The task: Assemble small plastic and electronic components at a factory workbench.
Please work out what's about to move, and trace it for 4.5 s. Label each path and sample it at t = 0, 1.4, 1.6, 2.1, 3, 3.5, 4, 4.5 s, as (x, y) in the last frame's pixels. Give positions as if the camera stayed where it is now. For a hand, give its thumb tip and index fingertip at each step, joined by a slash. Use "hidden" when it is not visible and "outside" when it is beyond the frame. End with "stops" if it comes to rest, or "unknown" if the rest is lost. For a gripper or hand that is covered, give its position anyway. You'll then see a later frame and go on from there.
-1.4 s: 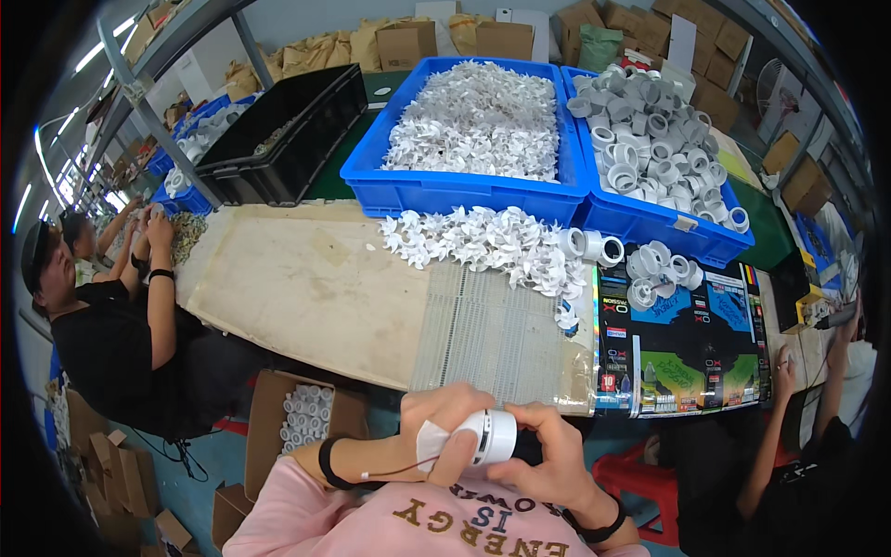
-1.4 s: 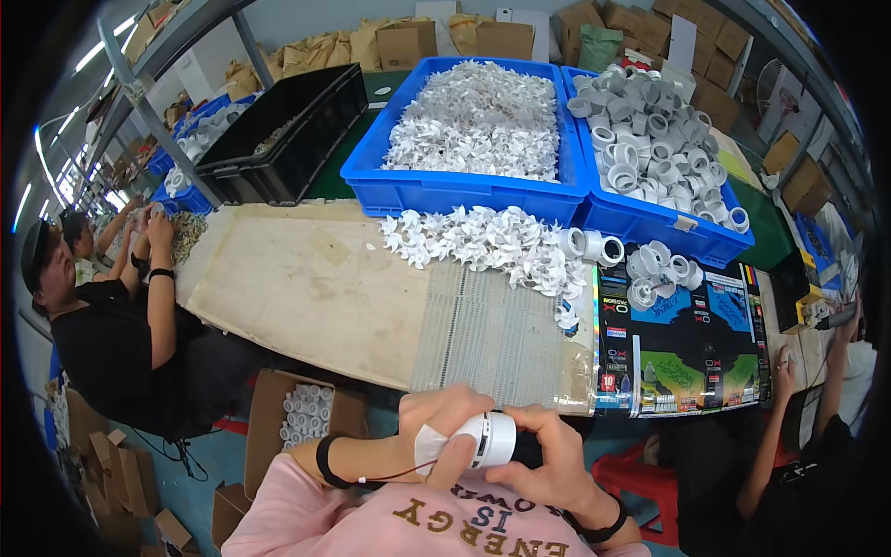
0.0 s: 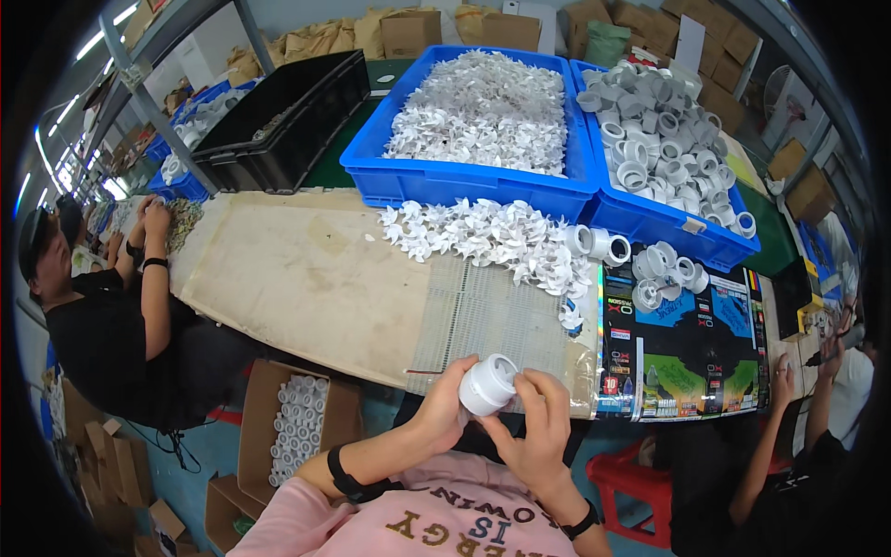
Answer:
white cylindrical fan assembly with wire: (489, 384) (268, 285) (255, 288) (255, 288) hidden hidden hidden hidden
white motor housing with red wire: (647, 295) (647, 295) (647, 295) (645, 300) (605, 375) (514, 416) (512, 416) (497, 426)
small white plastic impeller: hidden hidden hidden hidden (439, 290) (478, 403) (482, 414) (483, 415)
left hand: (468, 354)/(500, 362) (264, 246)/(260, 254) (293, 229)/(279, 217) (514, 270)/(516, 250) (481, 296)/(470, 295) (495, 366)/(503, 377) (506, 377)/(526, 362) (503, 378)/(532, 379)
right hand: (484, 413)/(521, 380) (567, 368)/(572, 361) (590, 343)/(600, 337) (627, 303)/(660, 294) (577, 387)/(610, 361) (483, 440)/(521, 385) (487, 438)/(521, 383) (476, 450)/(514, 392)

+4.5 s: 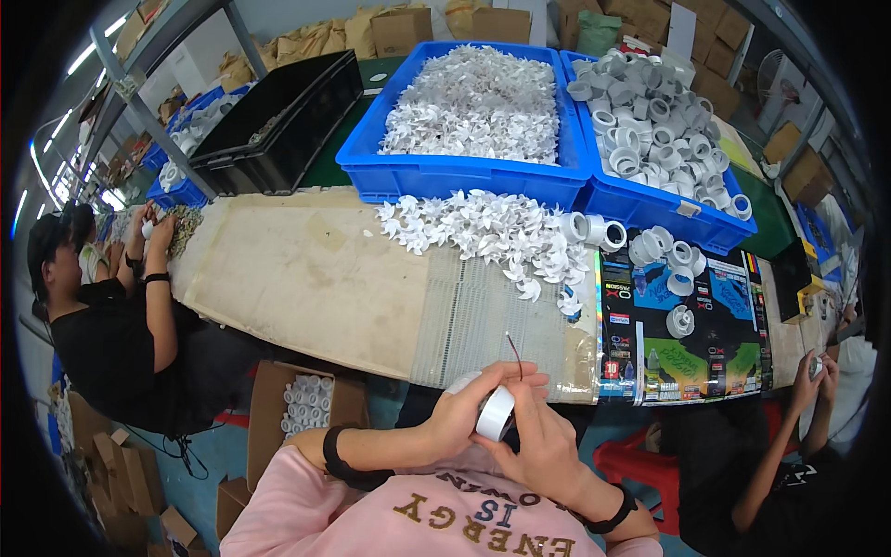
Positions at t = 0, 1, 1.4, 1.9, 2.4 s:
white motor housing with red wire: (496, 414) (486, 405) (499, 380) (487, 386) (487, 399)
white plastic ring cover: (681, 281) (610, 331) (539, 402) (519, 393) (509, 401)
left hand: (501, 366)/(531, 367) (483, 365)/(516, 391) (508, 381)/(510, 363) (488, 365)/(500, 371) (484, 376)/(497, 380)
right hand: (478, 439)/(512, 380) (606, 346)/(611, 352) (547, 390)/(558, 372) (508, 425)/(528, 374) (497, 430)/(519, 385)

